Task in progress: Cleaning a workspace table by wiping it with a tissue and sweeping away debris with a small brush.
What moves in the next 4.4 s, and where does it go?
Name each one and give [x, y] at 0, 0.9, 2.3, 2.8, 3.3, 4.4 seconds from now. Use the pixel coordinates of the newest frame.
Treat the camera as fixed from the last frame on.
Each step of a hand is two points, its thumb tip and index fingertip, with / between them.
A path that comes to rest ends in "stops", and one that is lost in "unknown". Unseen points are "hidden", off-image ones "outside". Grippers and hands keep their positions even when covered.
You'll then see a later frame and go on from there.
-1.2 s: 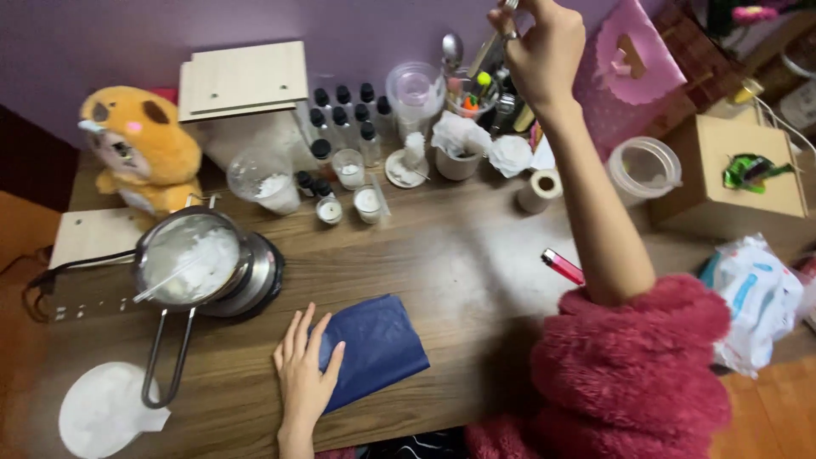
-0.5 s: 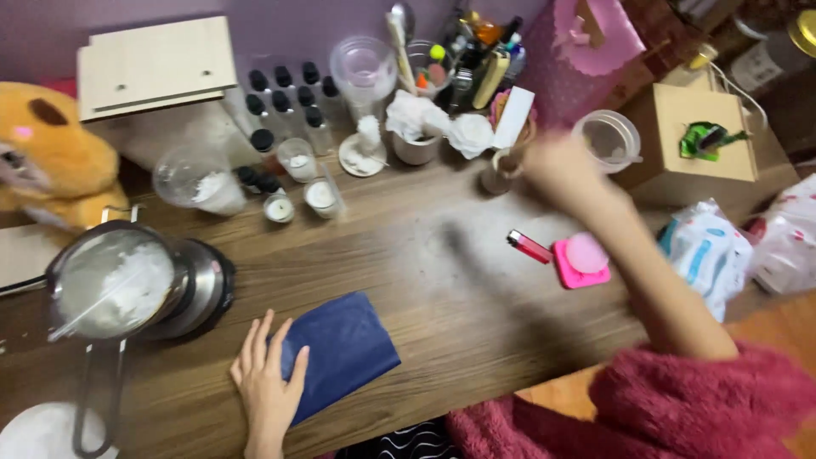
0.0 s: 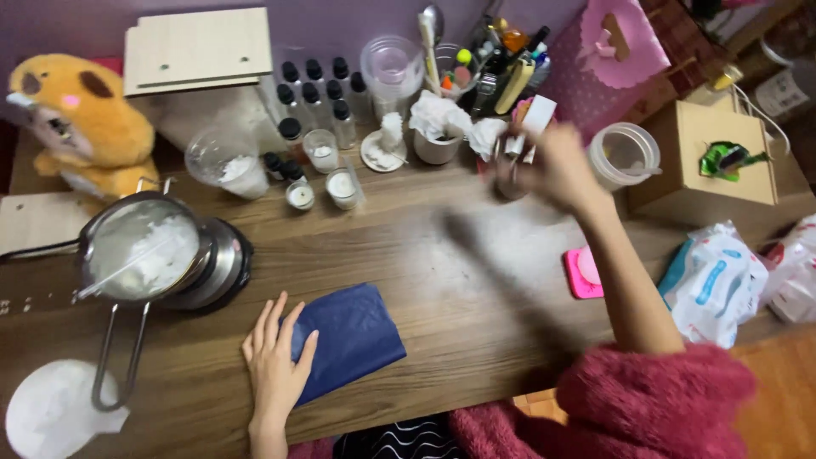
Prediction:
pink silicone mold: [584, 272] [584, 268] [585, 267] [479, 214] [180, 25] [195, 48]
folded dark blue plastic sheet: [345, 339] [345, 339] [345, 339] [345, 339] [345, 339] [395, 340]
left hand: [316, 334]/[305, 305] [316, 334]/[304, 304] [318, 336]/[307, 305] [321, 334]/[309, 303] [318, 335]/[305, 304] [312, 347]/[311, 330]
right hand: [522, 164]/[502, 151] [566, 280]/[587, 233] [567, 280]/[578, 251] [471, 232]/[474, 192] [200, 73]/[138, 9] [410, 316]/[381, 291]

